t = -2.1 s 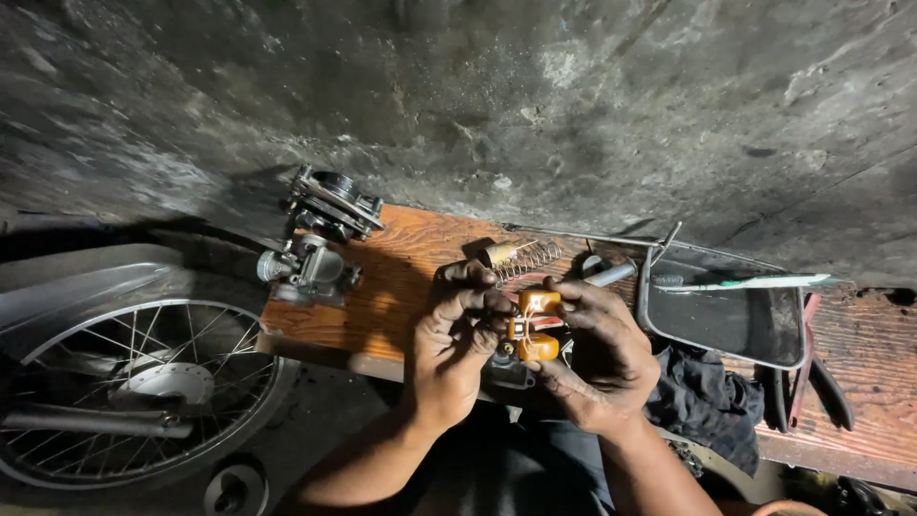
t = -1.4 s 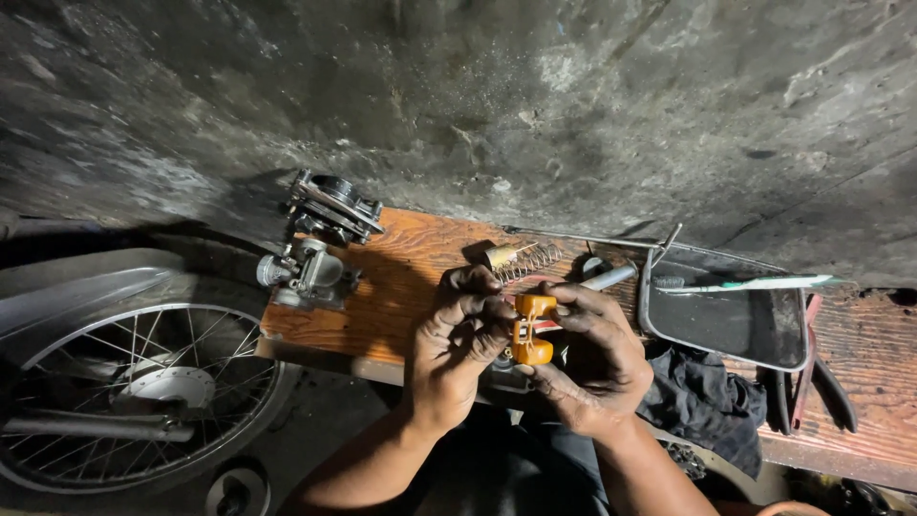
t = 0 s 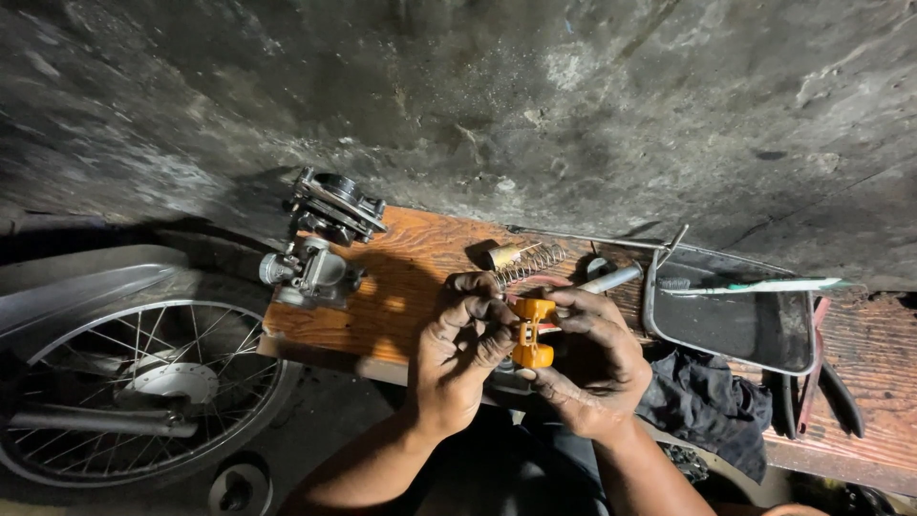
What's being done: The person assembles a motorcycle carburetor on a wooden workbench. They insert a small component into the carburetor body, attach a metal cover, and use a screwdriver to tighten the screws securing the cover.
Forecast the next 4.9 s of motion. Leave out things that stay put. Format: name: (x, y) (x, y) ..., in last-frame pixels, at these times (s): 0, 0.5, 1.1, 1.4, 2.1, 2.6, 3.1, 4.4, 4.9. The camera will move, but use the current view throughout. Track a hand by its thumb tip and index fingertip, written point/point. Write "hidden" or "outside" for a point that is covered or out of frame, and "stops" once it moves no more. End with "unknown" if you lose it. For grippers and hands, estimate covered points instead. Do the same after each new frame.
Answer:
orange carburetor float: (533, 333) (538, 332) (524, 353) (506, 351) stops
left hand: (509, 332)/(507, 308) (516, 340)/(516, 323) (469, 342)/(480, 319) (468, 359)/(477, 332) (476, 347)/(478, 328) (476, 348)/(478, 329) (475, 348)/(477, 330) (468, 360)/(473, 335) (466, 362)/(469, 335)
right hand: (538, 372)/(562, 321) (541, 368)/(570, 320) (526, 388)/(547, 345) (508, 384)/(529, 346) (506, 385)/(530, 342) (512, 379)/(527, 342) (513, 378)/(521, 342) (662, 412)/(673, 370) (667, 382)/(679, 367)

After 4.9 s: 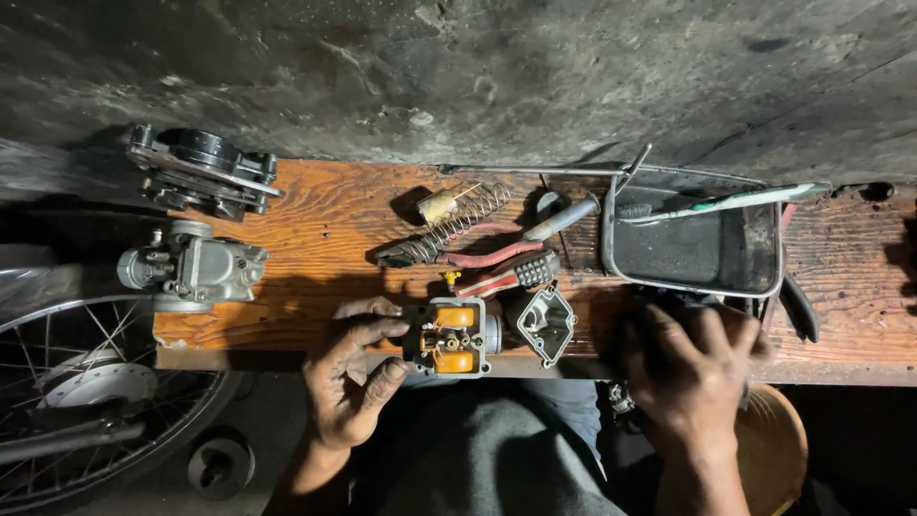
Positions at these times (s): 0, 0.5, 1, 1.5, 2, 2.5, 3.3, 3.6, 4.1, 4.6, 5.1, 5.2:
orange carburetor float: (454, 340) (454, 340) (454, 340) (454, 340) (454, 340) (454, 340) (440, 342) (433, 343) (411, 362) hidden hidden hidden
open metal carburetor body: (457, 338) (457, 338) (457, 338) (457, 338) (457, 338) (457, 338) (444, 339) (437, 341) (412, 362) hidden hidden hidden
thin metal float pin: hidden hidden hidden (603, 285) (604, 290) hidden hidden hidden (531, 335) (473, 388) (456, 384) (452, 379)
left hand: (399, 365)/(401, 327) (398, 367)/(403, 328) (398, 365)/(402, 328) (398, 364)/(403, 328) (397, 371)/(402, 329) (397, 376)/(401, 331) (402, 378)/(392, 309) (388, 368)/(390, 302) (385, 386)/(370, 318) (459, 424)/(460, 387) (428, 414)/(431, 382) (423, 403)/(423, 375)
right hand: (630, 327)/(642, 310) (598, 312)/(607, 279) (598, 306)/(614, 269) (595, 304)/(611, 270) (595, 307)/(609, 277) (607, 314)/(610, 283) (579, 310)/(607, 302) (618, 315)/(611, 299) (541, 342)/(541, 335) (492, 371)/(492, 365) (479, 372)/(483, 365) (478, 368)/(479, 361)

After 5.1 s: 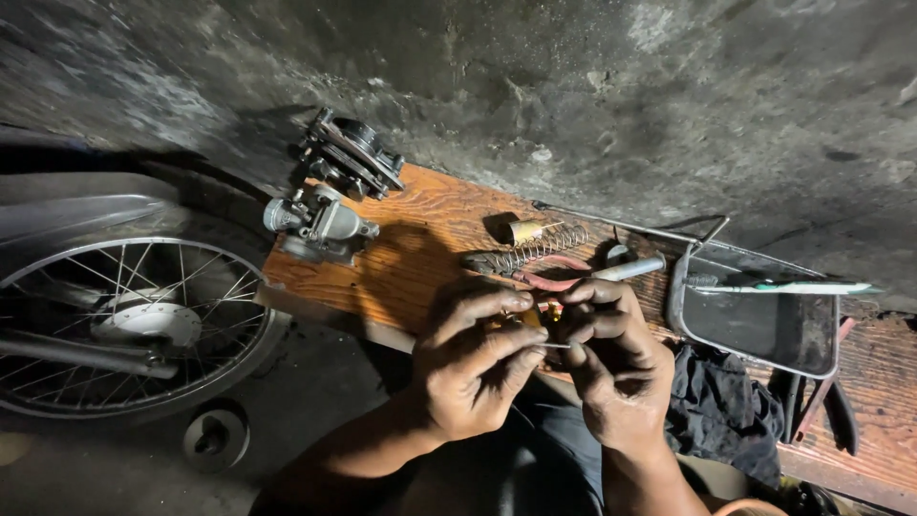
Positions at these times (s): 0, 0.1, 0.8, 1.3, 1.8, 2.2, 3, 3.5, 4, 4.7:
thin metal float pin: (555, 345) (550, 342) (481, 312) (483, 311) (480, 313) (477, 313) (484, 313) stops
left hand: (537, 354)/(539, 334) (531, 349)/(532, 329) (465, 316)/(467, 304) (466, 314)/(467, 302) (466, 317)/(464, 304) (467, 320)/(464, 307) (473, 324)/(476, 310) (470, 323)/(490, 296) (476, 320)/(499, 299) (478, 316)/(497, 298)
right hand: (572, 343)/(571, 343) (570, 341)/(567, 341) (535, 332)/(535, 302) (530, 336)/(532, 302) (530, 333)/(530, 306) (530, 334)/(531, 313) (533, 333)/(529, 299) (532, 340)/(529, 303) (532, 346)/(536, 308) (535, 342)/(540, 321)

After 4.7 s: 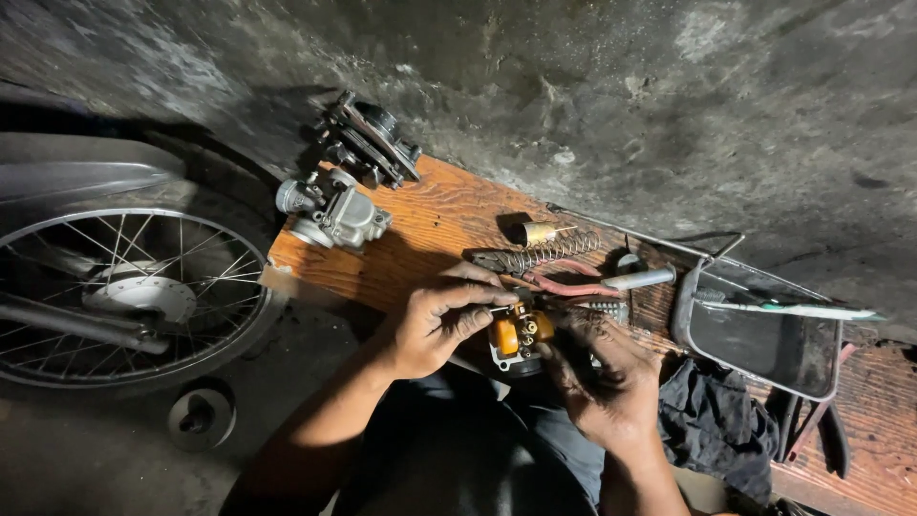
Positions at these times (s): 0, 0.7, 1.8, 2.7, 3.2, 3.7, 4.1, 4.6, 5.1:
metal float bowl cover: hidden hidden hidden hidden hidden (605, 359) (605, 359) (613, 371) (620, 371)
left hand: (491, 315)/(512, 299) (504, 319)/(512, 301) (508, 309)/(531, 294) (510, 308)/(537, 298) (509, 310)/(537, 297) (482, 334)/(495, 269) (516, 390)/(489, 286) (509, 384)/(491, 288) (512, 395)/(482, 290)
right hand: (545, 346)/(552, 325) (545, 346)/(553, 319) (547, 346)/(552, 322) (544, 350)/(552, 325) (554, 347)/(558, 329) (653, 348)/(656, 333) (618, 391)/(656, 355) (563, 391)/(626, 328) (598, 388)/(654, 337)

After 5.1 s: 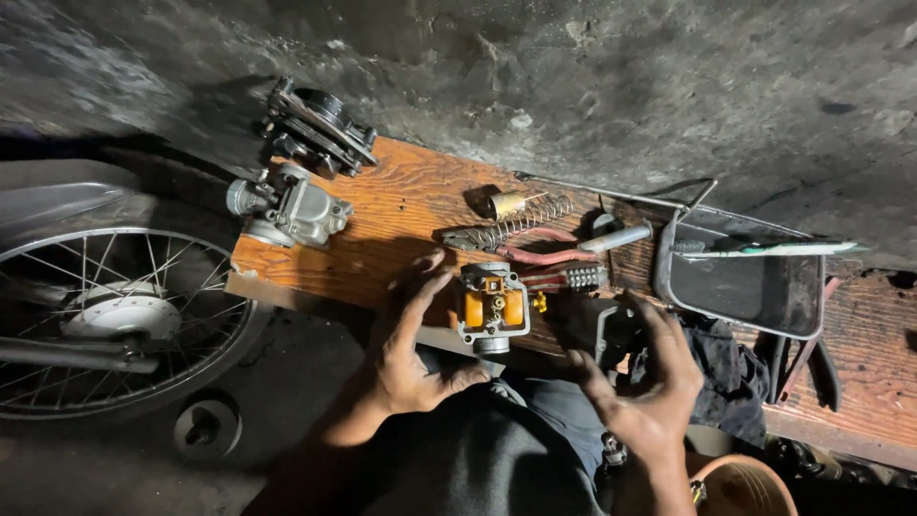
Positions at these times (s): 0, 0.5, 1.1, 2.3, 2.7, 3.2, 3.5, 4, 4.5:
open metal carburetor body: (493, 308) (493, 308) (493, 308) (493, 308) (493, 308) (493, 308) (493, 308) (493, 308) (491, 334)
metal float bowl cover: (599, 337) (570, 385) (581, 384) (562, 325) (537, 299) (524, 285) (508, 300) (497, 305) (496, 305)
left hand: (487, 376)/(445, 272) (544, 417)/(521, 373) (549, 418)/(522, 338) (534, 377)/(517, 312) (509, 345)/(468, 267) (500, 323)/(461, 242) (490, 329)/(457, 258) (476, 335)/(447, 267) (475, 337)/(445, 269)
right hand: (579, 356)/(630, 298) (555, 450)/(599, 336) (593, 466)/(610, 332) (569, 361)/(603, 291) (548, 338)/(574, 259) (556, 315)/(563, 251) (533, 325)/(539, 269) (525, 328)/(529, 272) (522, 330)/(530, 275)

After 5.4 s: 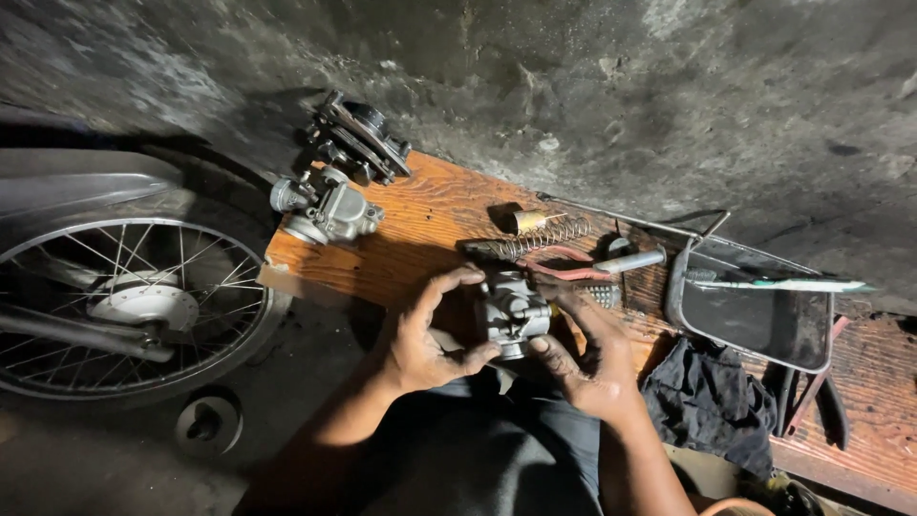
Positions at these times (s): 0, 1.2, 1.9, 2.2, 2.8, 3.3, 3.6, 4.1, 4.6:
open metal carburetor body: (513, 337) (526, 305) (530, 300) (527, 305) stops
small cover screw: hidden hidden hidden hidden (608, 315) (551, 279) (551, 278) (544, 277) (544, 286)
left hand: (493, 349)/(472, 277) (484, 340)/(490, 285) (484, 335)/(491, 281) (491, 342)/(493, 280) (493, 336)/(497, 282) (499, 339)/(501, 285) (497, 333)/(502, 278) (498, 338)/(500, 285) (498, 341)/(499, 287)
right hand: (534, 339)/(539, 293) (529, 342)/(554, 302) (623, 338)/(632, 321) (593, 327)/(609, 315) (606, 327)/(613, 327) (554, 289)/(551, 293) (551, 280)/(549, 288) (544, 278)/(550, 288) (621, 270)/(625, 265)

